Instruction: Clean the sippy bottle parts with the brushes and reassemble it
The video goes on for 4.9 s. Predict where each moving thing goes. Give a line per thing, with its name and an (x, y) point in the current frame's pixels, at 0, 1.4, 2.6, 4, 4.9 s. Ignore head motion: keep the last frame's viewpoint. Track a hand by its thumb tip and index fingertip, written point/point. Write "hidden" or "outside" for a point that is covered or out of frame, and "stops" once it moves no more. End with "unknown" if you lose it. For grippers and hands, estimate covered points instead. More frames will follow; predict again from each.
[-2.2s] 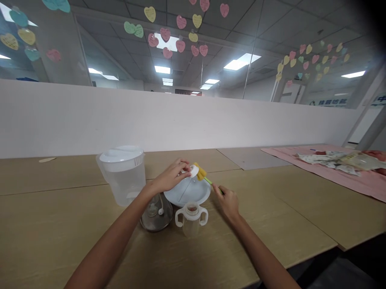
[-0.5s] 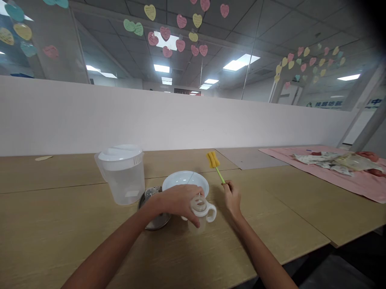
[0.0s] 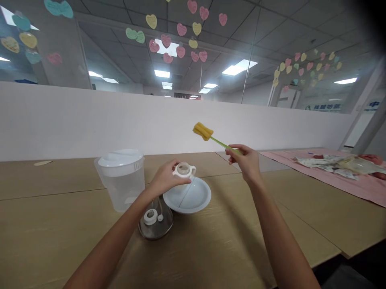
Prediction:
yellow sponge brush with green handle: (215, 140) (211, 183) (213, 195) stops
clear sippy bottle with white handles: (183, 174) (199, 217) (191, 224) stops
silicone nipple with weighted straw: (160, 210) hidden (159, 210) (165, 169) (178, 163)
thin wire straw brush: (185, 195) hidden (191, 190) (196, 153) (202, 143)
left hand: (191, 182)/(185, 167) (207, 216)/(202, 178) (154, 210)/(159, 212) (162, 178)/(164, 178) (175, 165)/(176, 164)
right hand: (228, 150)/(228, 150) (215, 185)/(216, 185) (195, 184)/(194, 185) (195, 158)/(191, 156) (197, 148)/(196, 145)

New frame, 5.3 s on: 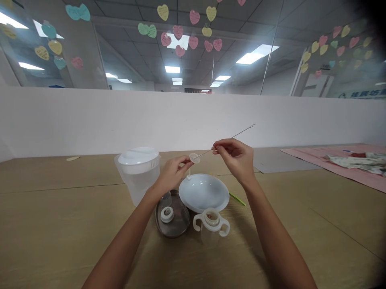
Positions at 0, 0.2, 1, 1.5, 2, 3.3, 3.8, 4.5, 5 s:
white screw collar ring: (167, 214) (167, 214) (167, 214) (167, 214) (167, 214) (167, 214) (167, 214) (166, 214) (176, 189)
silicone nipple with weighted straw: (194, 159) (195, 161) (201, 168) (197, 172) (211, 166) (195, 163) (198, 170) (199, 192) (199, 187)
thin wire straw brush: (224, 142) (223, 144) (205, 158) (193, 172) (219, 157) (198, 192) (196, 198) stops
left hand: (193, 163)/(196, 162) (192, 164)/(197, 164) (201, 171)/(206, 173) (204, 168)/(210, 168) (207, 168)/(211, 169) (193, 169)/(190, 171) (189, 183)/(182, 187) (168, 213)/(168, 209) (176, 179)/(171, 187)
right hand: (219, 147)/(215, 145) (218, 150)/(213, 148) (219, 149)/(216, 133) (202, 158)/(196, 154) (252, 153)/(238, 146) (194, 174)/(189, 170) (205, 179)/(200, 174) (208, 195)/(200, 196) (210, 195)/(200, 190)

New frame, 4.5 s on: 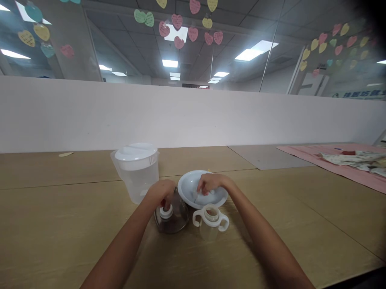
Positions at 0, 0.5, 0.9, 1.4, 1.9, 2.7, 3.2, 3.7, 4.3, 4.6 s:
white screw collar ring: (166, 211) (177, 185) (178, 183) (176, 178) (191, 168) (229, 184) (214, 218) (211, 220) (213, 221) (215, 217)
silicone nipple with weighted straw: (198, 189) (199, 184) (199, 181) (211, 212) (212, 212) (212, 212) (213, 206) stops
left hand: (167, 209)/(167, 206) (175, 175)/(171, 184) (177, 172)/(171, 182) (174, 170)/(179, 174) (186, 164)/(194, 166) (213, 184)/(225, 180) (214, 229)/(206, 198) (211, 230)/(202, 203) (210, 228)/(200, 203) (209, 227)/(196, 200)
right hand: (207, 192)/(199, 193) (211, 191)/(200, 187) (209, 191)/(200, 184) (212, 204)/(196, 192) (200, 184)/(193, 166) (217, 179)/(213, 168) (205, 215)/(205, 202) (216, 212)/(207, 204) (221, 211)/(218, 213) (218, 219)/(218, 213)

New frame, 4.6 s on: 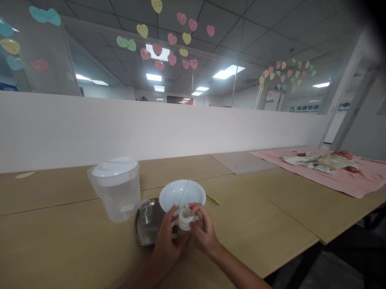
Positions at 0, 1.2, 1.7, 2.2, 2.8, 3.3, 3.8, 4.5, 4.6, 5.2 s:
clear sippy bottle with white handles: (185, 228) (182, 230) (183, 230) (184, 229) (185, 230) (185, 237) (185, 235) (183, 236) (183, 235) (184, 231)
white screw collar ring: (187, 219) (183, 218) (184, 220) (184, 219) (185, 220) (185, 226) (185, 224) (183, 227) (183, 226) (182, 220)
silicone nipple with weighted straw: (187, 212) (182, 214) (184, 214) (184, 213) (185, 216) (184, 220) (184, 219) (183, 219) (183, 215) (182, 213)
clear dome bottle cap: (146, 210) (146, 210) (146, 210) (152, 194) (185, 213) (184, 215) (183, 213) (182, 212) (182, 209) (203, 183)
left hand: (186, 232)/(175, 208) (182, 238)/(171, 206) (164, 222)/(160, 199) (157, 202)/(145, 188) (184, 227)/(183, 206) (178, 229)/(180, 209) (178, 228)/(179, 210) (186, 236)/(174, 208) (186, 232)/(178, 211) (185, 230)/(174, 205)
right hand: (192, 222)/(192, 217) (181, 225)/(187, 214) (178, 226)/(188, 211) (179, 228)/(189, 207) (183, 225)/(191, 202) (182, 228)/(188, 205) (182, 226)/(188, 204) (189, 220)/(187, 197) (176, 223)/(171, 209) (198, 186)/(201, 180)

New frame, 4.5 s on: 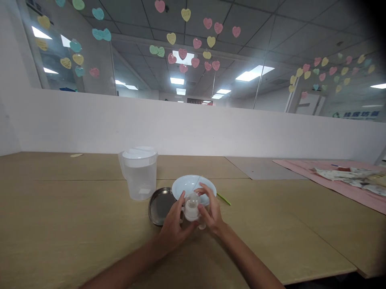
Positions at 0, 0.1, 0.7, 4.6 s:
clear dome bottle cap: (192, 202) (192, 200) (216, 180) (194, 194)
right hand: (198, 207)/(198, 187) (185, 207)/(182, 195) (210, 178)/(213, 174) unknown

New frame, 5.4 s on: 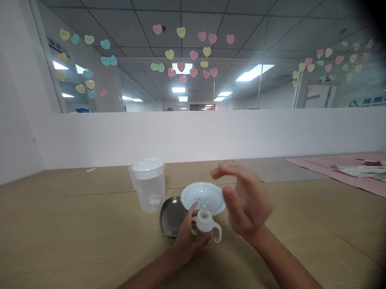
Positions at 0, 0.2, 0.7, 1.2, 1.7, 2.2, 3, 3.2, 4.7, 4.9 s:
white screw collar ring: (204, 220) (204, 218) (205, 214) (207, 215) (206, 218) (205, 218) (223, 186) (222, 191) hidden (218, 199)
silicone nipple with weighted straw: (204, 212) (204, 211) (205, 207) (208, 210) (206, 211) (205, 217) (229, 184) (223, 185) hidden (221, 194)
left hand: (209, 236)/(198, 205) (208, 236)/(196, 204) (209, 233)/(195, 200) (212, 235)/(208, 208) (209, 233)/(199, 202) (209, 233)/(197, 201) (209, 233)/(199, 204) (209, 233)/(200, 205) stops
right hand: (208, 206)/(205, 188) (196, 219)/(196, 196) (196, 223)/(195, 199) (199, 223)/(195, 212) (211, 214)/(204, 194) (205, 231)/(200, 214) (226, 187)/(223, 181) (222, 189)/(219, 188) unknown

